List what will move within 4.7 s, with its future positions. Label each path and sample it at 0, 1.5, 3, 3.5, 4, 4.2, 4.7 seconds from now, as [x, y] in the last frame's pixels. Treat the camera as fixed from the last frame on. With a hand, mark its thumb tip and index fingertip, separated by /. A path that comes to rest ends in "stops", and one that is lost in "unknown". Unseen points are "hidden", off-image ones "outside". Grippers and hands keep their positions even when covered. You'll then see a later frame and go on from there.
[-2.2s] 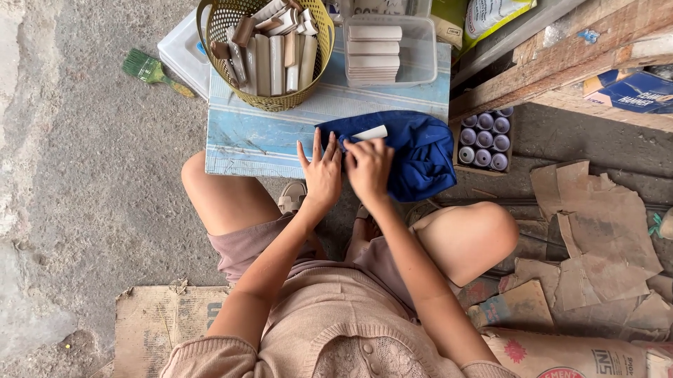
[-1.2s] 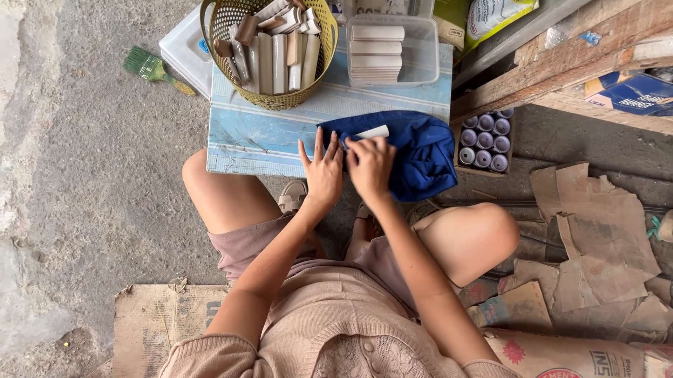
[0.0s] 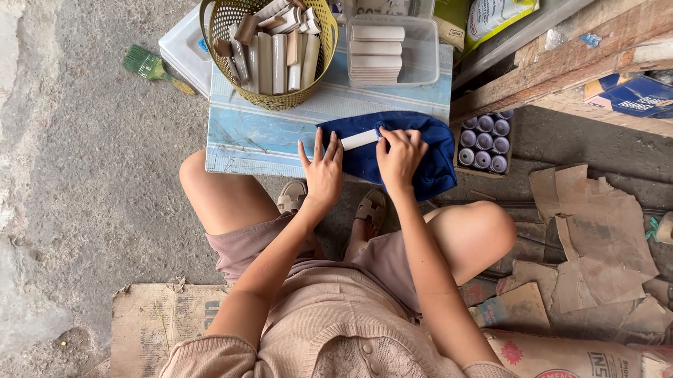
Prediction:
right hand: [382, 140]/[379, 130] [381, 140]/[378, 130] [364, 144]/[359, 136] [360, 148]/[355, 139] [355, 148]/[350, 140] [384, 138]/[381, 129] [386, 139]/[383, 128]

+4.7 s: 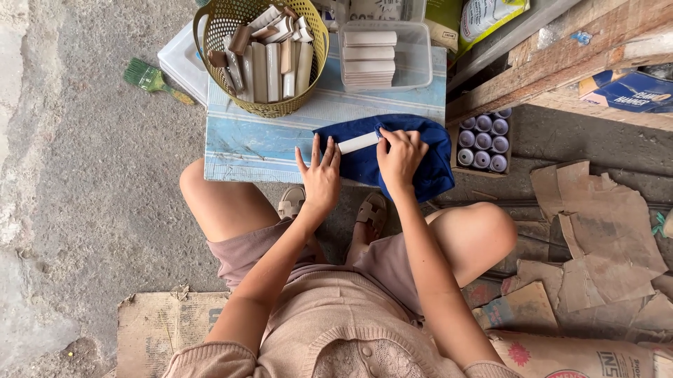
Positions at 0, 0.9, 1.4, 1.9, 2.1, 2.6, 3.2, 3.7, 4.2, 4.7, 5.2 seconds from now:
right hand: [383, 141]/[379, 130] [376, 142]/[373, 133] [377, 139]/[372, 131] [372, 138]/[367, 131] [375, 143]/[370, 136] [376, 145]/[373, 136] [355, 161]/[344, 144] [344, 169]/[339, 143] [358, 165]/[358, 141] [343, 165]/[341, 139] [360, 159]/[367, 136]

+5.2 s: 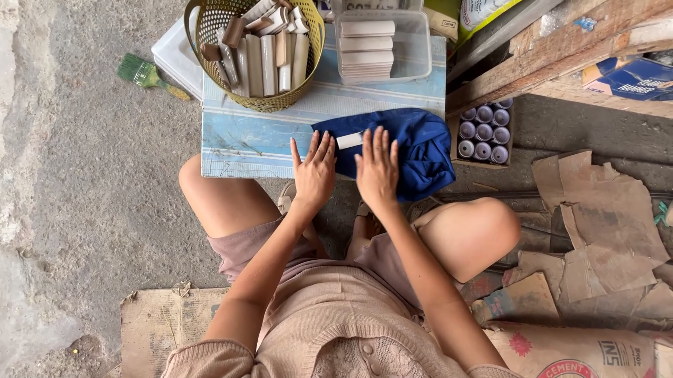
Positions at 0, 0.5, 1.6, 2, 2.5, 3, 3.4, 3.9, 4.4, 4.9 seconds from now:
left hand: [333, 156]/[334, 137] [334, 156]/[335, 137] [327, 160]/[333, 138] [327, 159]/[332, 136] [330, 159]/[332, 137] [333, 159]/[333, 134] [333, 159]/[338, 135] [340, 154]/[335, 139] [347, 149]/[342, 138] [348, 148]/[341, 142]
right hand: [358, 153]/[365, 130] [348, 164]/[345, 144] [343, 160]/[336, 140] [341, 147]/[334, 130] [345, 162]/[336, 143] [365, 156]/[352, 130] [378, 152]/[376, 128] [374, 156]/[374, 134] [370, 165]/[366, 140] [370, 153]/[361, 130]

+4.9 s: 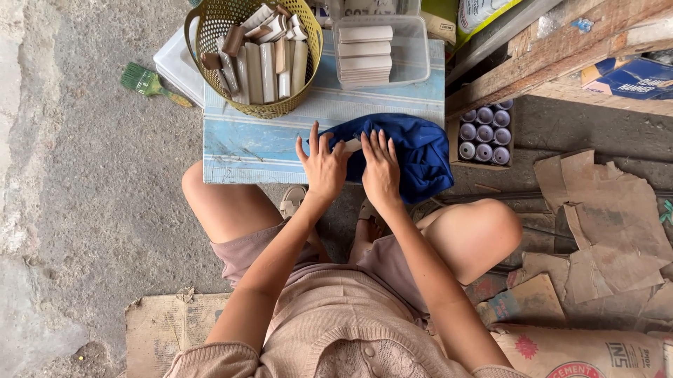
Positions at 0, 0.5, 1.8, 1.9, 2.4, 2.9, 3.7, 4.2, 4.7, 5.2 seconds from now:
left hand: [349, 151]/[342, 145] [351, 152]/[343, 145] [350, 154]/[343, 150] [350, 153]/[343, 149] [351, 152]/[342, 149] [350, 152]/[341, 149] [332, 157]/[331, 157] [333, 157]/[333, 153] [334, 162]/[333, 150] [360, 148]/[356, 135]
right hand: [371, 156]/[362, 133] [376, 148]/[367, 125] [378, 152]/[368, 131] [377, 145]/[366, 125] [377, 144]/[365, 124] [375, 144]/[366, 125] [346, 173]/[333, 146] [349, 173]/[337, 148] [390, 148]/[386, 123] [416, 138]/[423, 125]

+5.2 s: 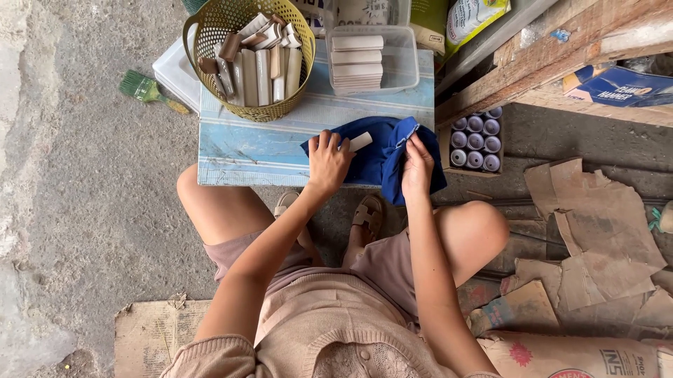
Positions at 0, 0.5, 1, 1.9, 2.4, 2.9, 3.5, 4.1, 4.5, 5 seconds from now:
left hand: [352, 153]/[347, 140] [349, 136]/[345, 136] [354, 149]/[351, 130] [334, 159]/[328, 146] [334, 161]/[329, 148] [334, 159]/[331, 148] [337, 157]/[333, 146] stops
right hand: [406, 143]/[413, 131] [407, 142]/[414, 129] [407, 142]/[413, 128] [338, 156]/[339, 149] [337, 159]/[338, 150] [338, 158]/[334, 153] [344, 155]/[339, 151] [343, 156]/[340, 152] [375, 139]/[374, 136] [381, 141]/[381, 135]

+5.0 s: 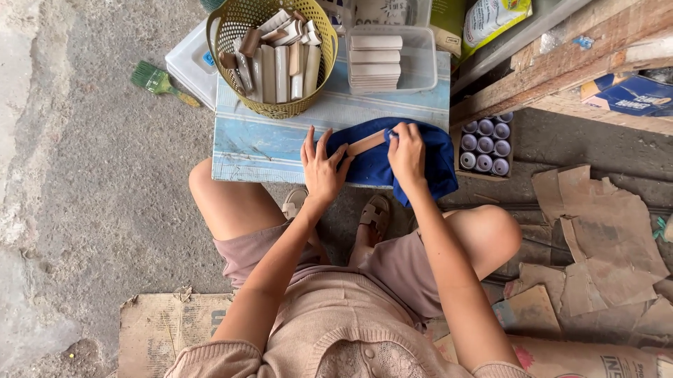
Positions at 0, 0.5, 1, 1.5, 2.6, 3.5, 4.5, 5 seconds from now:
right hand: [394, 139]/[394, 133] [376, 144]/[374, 139] [359, 152]/[356, 146] [352, 157]/[349, 151] [359, 147]/[360, 144] [371, 145]/[369, 140] [362, 149]/[359, 144] [404, 137]/[407, 132]

